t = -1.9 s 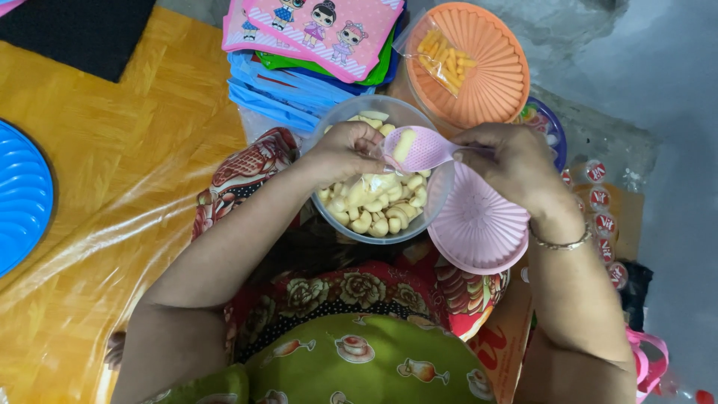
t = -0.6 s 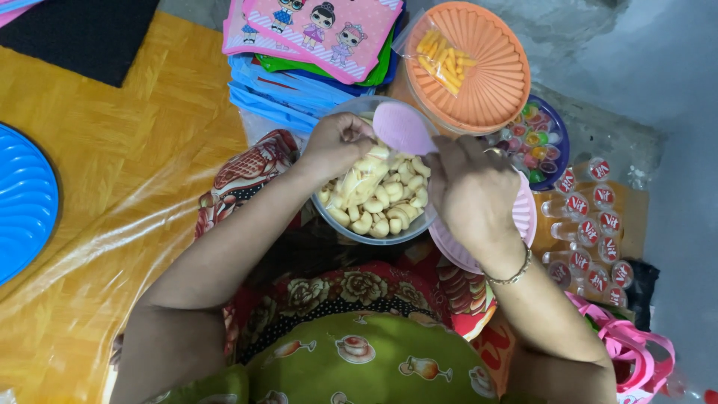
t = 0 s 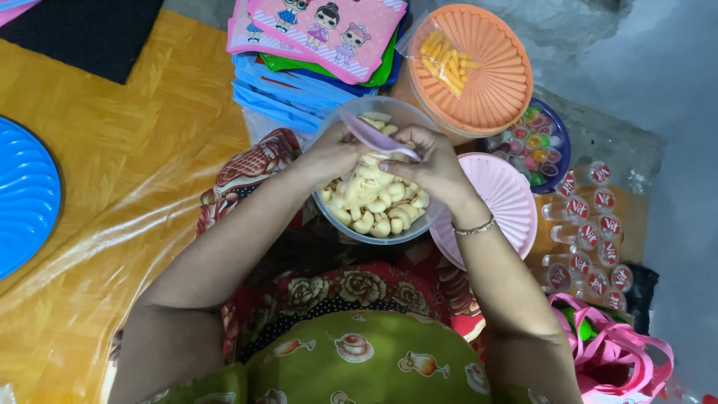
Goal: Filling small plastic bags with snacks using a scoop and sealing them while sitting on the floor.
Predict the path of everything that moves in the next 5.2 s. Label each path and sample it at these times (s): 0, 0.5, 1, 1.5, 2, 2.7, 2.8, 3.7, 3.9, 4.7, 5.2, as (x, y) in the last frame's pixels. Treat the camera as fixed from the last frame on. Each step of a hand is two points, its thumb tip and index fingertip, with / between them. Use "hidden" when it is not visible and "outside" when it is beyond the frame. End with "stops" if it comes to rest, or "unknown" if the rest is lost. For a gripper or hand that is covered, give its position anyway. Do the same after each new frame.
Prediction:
pink plastic scoop: (381, 139) (391, 120) (402, 130) (432, 138) (450, 127) (481, 139) (489, 139) (415, 219) (438, 202) (556, 205) (622, 213)
zip bag of pale puffed snacks: (368, 180) (385, 178) (395, 184) (408, 177) (421, 163) (429, 155) (430, 154) (351, 93) (360, 97) (366, 122) (356, 124)
pink ribbed round lid: (489, 209) (489, 209) (489, 209) (489, 209) (489, 209) (489, 209) (489, 209) (489, 209) (489, 209) (486, 210) (537, 235)
left hand: (373, 142)/(380, 135) (385, 173)/(394, 143) (385, 147)/(396, 142) (412, 160)/(411, 136) (413, 134)/(413, 119) (415, 157)/(409, 141) (413, 158)/(409, 141) (347, 109)/(340, 83) (364, 118)/(347, 98) (368, 130)/(358, 109) (348, 133)/(350, 106)
right hand: (384, 170)/(389, 144) (408, 145)/(409, 134) (419, 154)/(421, 128) (424, 175)/(433, 140) (426, 174)/(443, 135) (422, 186)/(442, 161) (420, 183)/(440, 158) (423, 245)/(427, 244) (431, 236)/(443, 226) (526, 226)/(546, 231) (609, 250)/(622, 255)

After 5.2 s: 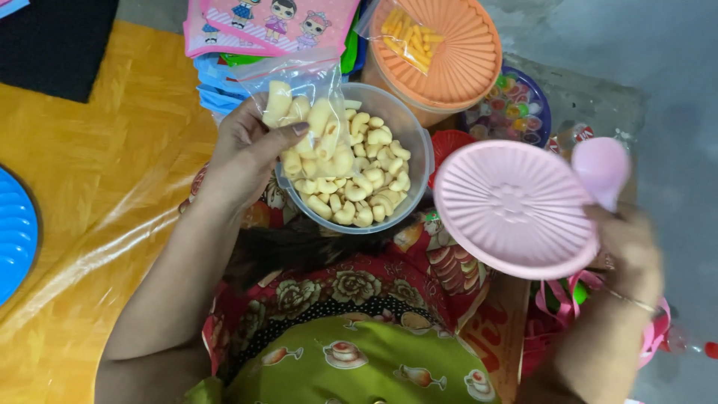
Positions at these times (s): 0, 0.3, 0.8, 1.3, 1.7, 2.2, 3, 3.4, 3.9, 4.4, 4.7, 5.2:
pink plastic scoop: (602, 175) (545, 164) (414, 134) (337, 159) (347, 184) (352, 164) (323, 177) (293, 190) stops
zip bag of pale puffed snacks: (305, 121) (293, 124) (244, 130) (253, 151) (285, 157) (290, 161) (369, 204) (362, 209) (354, 205) (354, 211) (349, 209) (341, 221)
pink ribbed round lid: (518, 209) (465, 208) (342, 155) (341, 157) (336, 159) (304, 160) stops
left hand: (298, 133)/(296, 103) (285, 138)/(283, 102) (240, 149)/(234, 108) (261, 166)/(248, 143) (287, 171)/(275, 147) (289, 171)/(277, 151) (352, 240)/(351, 179) (341, 229)/(343, 211) (341, 232)/(331, 212) (328, 224)/(322, 229) (335, 227)/(324, 213) (339, 230)/(343, 208)
right hand: (593, 214)/(607, 217) (539, 204)/(533, 202) (414, 166)/(440, 149) (354, 191)/(364, 151) (346, 184)/(352, 149) (365, 182)/(368, 151) (389, 170)/(382, 160) (386, 181)/(380, 164) (357, 215)/(365, 176) (378, 223)/(375, 172) (366, 208)/(372, 180) (355, 196)/(350, 190)

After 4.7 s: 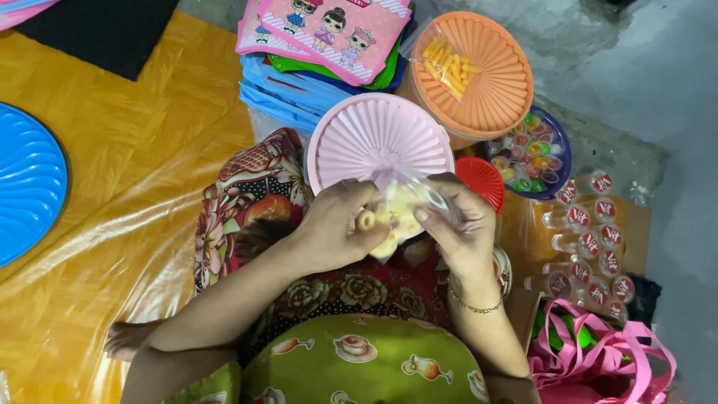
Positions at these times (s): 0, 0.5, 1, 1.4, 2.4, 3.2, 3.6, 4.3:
zip bag of pale puffed snacks: (398, 212) (394, 221) (394, 224) (389, 238) (402, 239) (403, 228) (411, 223) (400, 232)
left hand: (383, 227)/(374, 212) (391, 229)/(397, 209) (387, 216)/(393, 207) (391, 214)/(394, 204) (407, 214)/(407, 213) (397, 211)/(405, 211) (402, 212)/(403, 217) (396, 217)/(400, 220)
right hand: (415, 214)/(424, 189) (412, 200)/(409, 193) (411, 204)/(413, 201) (405, 211)/(411, 201) (443, 215)/(443, 220) (427, 218)/(431, 215) (417, 228)/(423, 203) (407, 222)/(413, 221)

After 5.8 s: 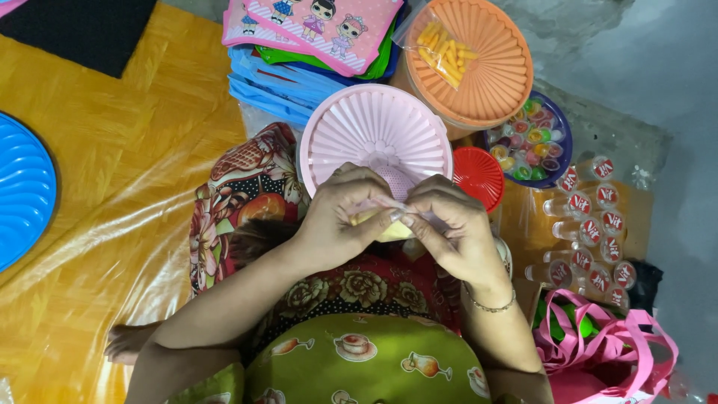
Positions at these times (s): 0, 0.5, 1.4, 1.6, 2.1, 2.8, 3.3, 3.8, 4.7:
zip bag of pale puffed snacks: (389, 226) (381, 217) (394, 230) (390, 225) (393, 218) (425, 242) (481, 76) (464, 87) (464, 87)
left hand: (392, 211)/(395, 208) (394, 217)/(396, 207) (386, 206)/(396, 212) (383, 197)/(391, 204) (379, 198)/(388, 206) (377, 223)/(398, 223) (245, 140)/(258, 132) (283, 144)/(289, 130) (314, 123)/(308, 116)
right hand: (403, 215)/(406, 219) (410, 219)/(414, 222) (448, 216)/(453, 229) (430, 212)/(433, 218) (426, 218)/(421, 201) (446, 214)/(452, 222) (494, 77)/(503, 92) (442, 158)/(448, 151) (404, 217)/(417, 211)

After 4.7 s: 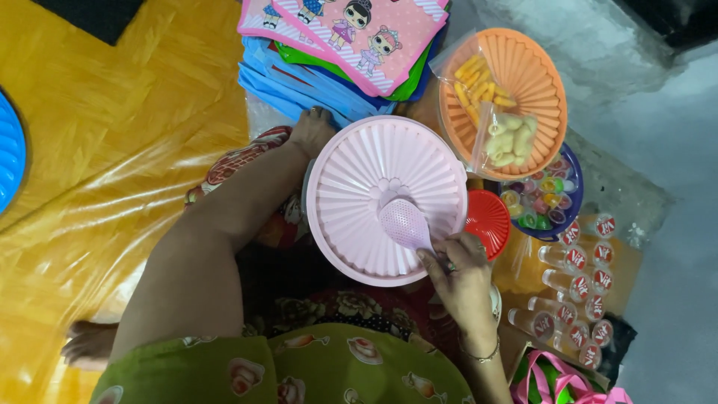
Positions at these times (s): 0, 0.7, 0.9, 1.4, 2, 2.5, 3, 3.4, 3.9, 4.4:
pink plastic scoop: (411, 229) (409, 222) (408, 222) (409, 223) (470, 224) (551, 262) (544, 283) (539, 242) (466, 255) (437, 238)
empty clear zip bag: hidden hidden hidden hidden (307, 95) (432, 229) (444, 245) (441, 229) (429, 260) (420, 261)
left hand: (331, 133)/(325, 125) (336, 140)/(329, 131) (336, 140)/(329, 131) (339, 135)/(331, 127) (285, 48)/(273, 87) (409, 185)/(421, 200) (393, 219)/(404, 222) (403, 237)/(397, 229) (419, 260)/(419, 265) (418, 258)/(404, 258)
right hand: (417, 253)/(431, 249) (417, 247)/(430, 247) (416, 247)/(430, 246) (416, 246)/(428, 248) (467, 249)/(470, 245) (490, 260)/(492, 248) (466, 256)/(476, 265) (487, 239)/(507, 231) (437, 250)/(439, 279) (425, 257)/(427, 271)

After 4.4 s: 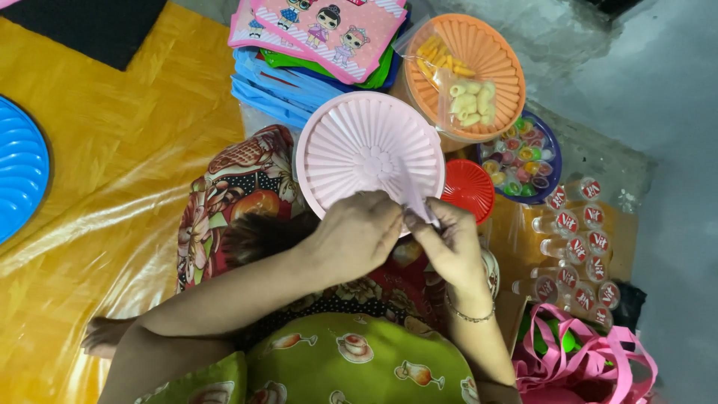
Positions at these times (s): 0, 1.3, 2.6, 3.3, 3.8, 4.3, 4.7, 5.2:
pink plastic scoop: (415, 195) (429, 211) (541, 189) (538, 187) (566, 189) (535, 182) (532, 183) (538, 179)
empty clear zip bag: (404, 222) (418, 185) (405, 201) (403, 200) (397, 201) stops
left hand: (402, 219)/(390, 223) (418, 227)/(418, 186) (398, 221)/(405, 187) (397, 221)/(403, 189) (390, 221)/(395, 190) (393, 221)/(397, 193) stops
right hand: (409, 217)/(411, 230) (427, 207)/(432, 197) (552, 200)/(547, 197) (539, 208)/(541, 202) (568, 211)/(563, 203) (545, 197)/(545, 193) (538, 204)/(541, 201) (547, 204)/(550, 196)

